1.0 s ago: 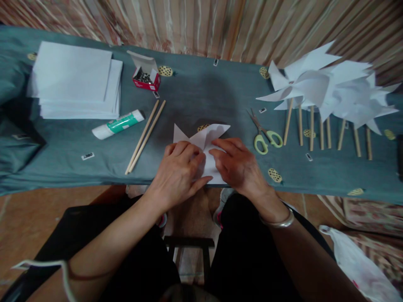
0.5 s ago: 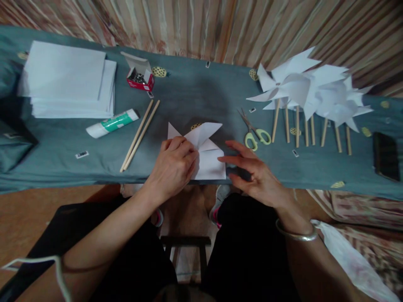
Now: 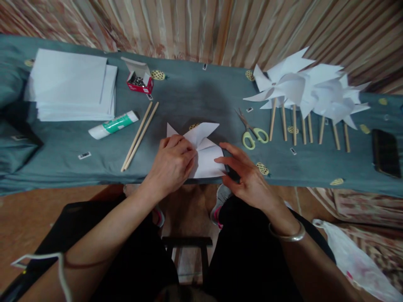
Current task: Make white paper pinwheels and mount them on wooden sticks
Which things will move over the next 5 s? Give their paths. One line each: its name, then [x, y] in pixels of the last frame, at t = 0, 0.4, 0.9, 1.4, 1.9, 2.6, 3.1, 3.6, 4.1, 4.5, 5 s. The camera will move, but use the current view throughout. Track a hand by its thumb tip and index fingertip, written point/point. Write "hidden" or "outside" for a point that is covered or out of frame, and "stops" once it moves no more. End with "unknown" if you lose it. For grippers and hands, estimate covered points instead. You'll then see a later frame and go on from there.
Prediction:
left hand: [195, 157]/[197, 157] [195, 157]/[197, 157] [193, 158]/[195, 159] [194, 158]/[197, 156] [195, 157]/[197, 156] [195, 158]/[197, 155] [195, 157]/[197, 155] [193, 158]/[197, 153] [190, 158]/[192, 151] [192, 161]/[192, 155] [197, 170]/[198, 158]
right hand: [224, 174]/[214, 162] [219, 170]/[210, 165] [203, 153]/[199, 155] [201, 155]/[201, 159] [201, 154]/[201, 158] [199, 153]/[195, 150] [198, 154]/[195, 154] stops

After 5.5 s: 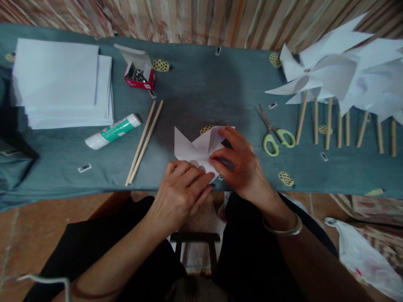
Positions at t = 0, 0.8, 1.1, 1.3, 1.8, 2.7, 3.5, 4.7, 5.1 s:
left hand: [211, 186]/[217, 175] [212, 185]/[216, 175] [212, 186]/[215, 175] [211, 186]/[215, 175] [211, 185]/[215, 175] [210, 186]/[214, 175] [177, 154]/[180, 147] [166, 153]/[181, 145] [174, 151]/[189, 142]
right hand: [213, 160]/[210, 161] [213, 160]/[210, 160] [214, 159]/[210, 161] [214, 159]/[211, 160] [214, 159]/[211, 160] [213, 160]/[208, 161] [212, 173]/[204, 167] [210, 164]/[203, 162] [215, 164]/[205, 161]

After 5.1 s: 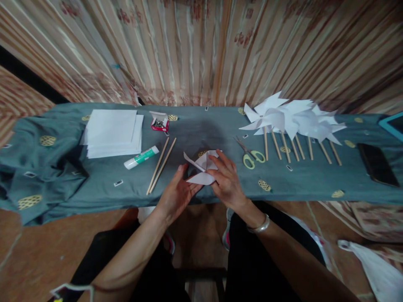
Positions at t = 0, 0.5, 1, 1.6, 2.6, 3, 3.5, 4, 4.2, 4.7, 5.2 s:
white paper pinwheel: [205, 170] [200, 169] [198, 170] [196, 172] [194, 170] [203, 176] [204, 173] [208, 173] [213, 171] [211, 172] [209, 175]
left hand: [184, 166]/[192, 162] [183, 163]/[197, 161] [190, 172]/[198, 166] [201, 175]/[196, 165] [194, 174]/[189, 164] [206, 179]/[197, 169] [205, 177]/[198, 169] [204, 181]/[198, 163] [197, 178]/[191, 160] [196, 175]/[195, 168] [206, 189]/[201, 164]
right hand: [211, 176]/[204, 175] [205, 183]/[200, 172] [208, 188]/[200, 172] [206, 193]/[197, 175] [217, 179]/[232, 147] [203, 180]/[211, 159] [204, 175]/[208, 161] [209, 173]/[209, 163] [214, 171]/[215, 163] [212, 172]/[212, 165] [211, 175]/[211, 166]

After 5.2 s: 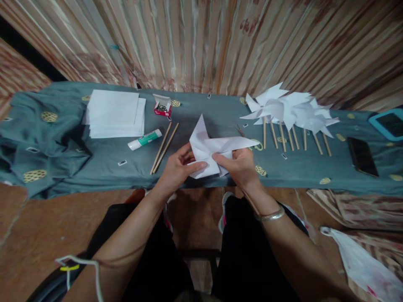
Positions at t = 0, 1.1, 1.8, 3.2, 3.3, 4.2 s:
white paper pinwheel: [211, 155] [209, 161] [208, 161] [208, 164] [208, 164] [192, 146]
left hand: [209, 165]/[203, 145] [210, 165]/[206, 160] [210, 163]/[207, 158] [208, 169]/[204, 162] [209, 169]/[204, 163] [192, 147]/[186, 144]
right hand: [213, 155]/[213, 148] [209, 163]/[211, 151] [207, 161]/[208, 158] [208, 164]/[210, 153] [209, 165]/[211, 153] [225, 136]/[224, 135]

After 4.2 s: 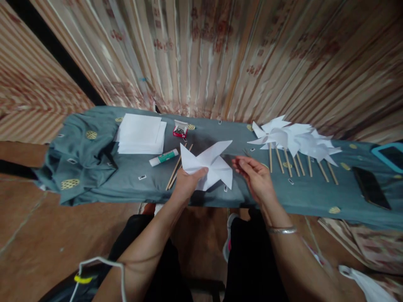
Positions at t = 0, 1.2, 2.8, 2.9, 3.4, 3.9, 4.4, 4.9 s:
white paper pinwheel: [208, 167] [122, 138] [127, 137] [128, 137] [145, 138] [178, 145] [197, 150] [215, 157]
small metal thumbtack: hidden hidden hidden hidden [208, 163] [219, 162] [232, 161] [248, 159]
left hand: [208, 168]/[202, 165] [123, 141]/[114, 135] [127, 140]/[117, 132] [127, 140]/[117, 132] [146, 140]/[138, 132] [178, 146]/[173, 142] [197, 151]/[192, 147] [216, 157]/[210, 155]
right hand: [238, 160]/[236, 159] [181, 135]/[181, 137] [179, 133]/[177, 134] [180, 131]/[177, 132] [207, 163]/[206, 164] [231, 168]/[227, 166] [226, 173]/[221, 174] [247, 162]/[249, 160]

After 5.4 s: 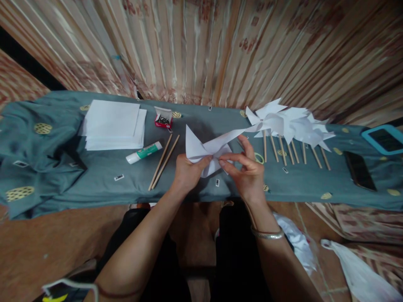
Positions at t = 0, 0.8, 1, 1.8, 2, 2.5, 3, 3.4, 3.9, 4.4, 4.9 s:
small metal thumbtack: [218, 158] [212, 160] [212, 160] [211, 161] [211, 162] [212, 163] [213, 165] [212, 166] [211, 165] stops
left hand: [212, 157]/[209, 155] [211, 161]/[209, 159] [212, 160]/[209, 160] [210, 161]/[208, 162] [212, 162]/[209, 162] [212, 163]/[209, 160] [213, 166]/[209, 163] [213, 167]/[209, 165] [211, 165]/[207, 162] [208, 164]/[205, 163] [207, 164]/[204, 163]
right hand: [221, 161]/[220, 159] [213, 162]/[215, 161] [213, 163]/[215, 162] [211, 164]/[215, 162] [211, 164]/[215, 162] [212, 164]/[218, 153] [214, 165]/[219, 146] [213, 165]/[219, 150] [212, 165]/[217, 146] [210, 165]/[215, 149] [209, 164]/[214, 152]

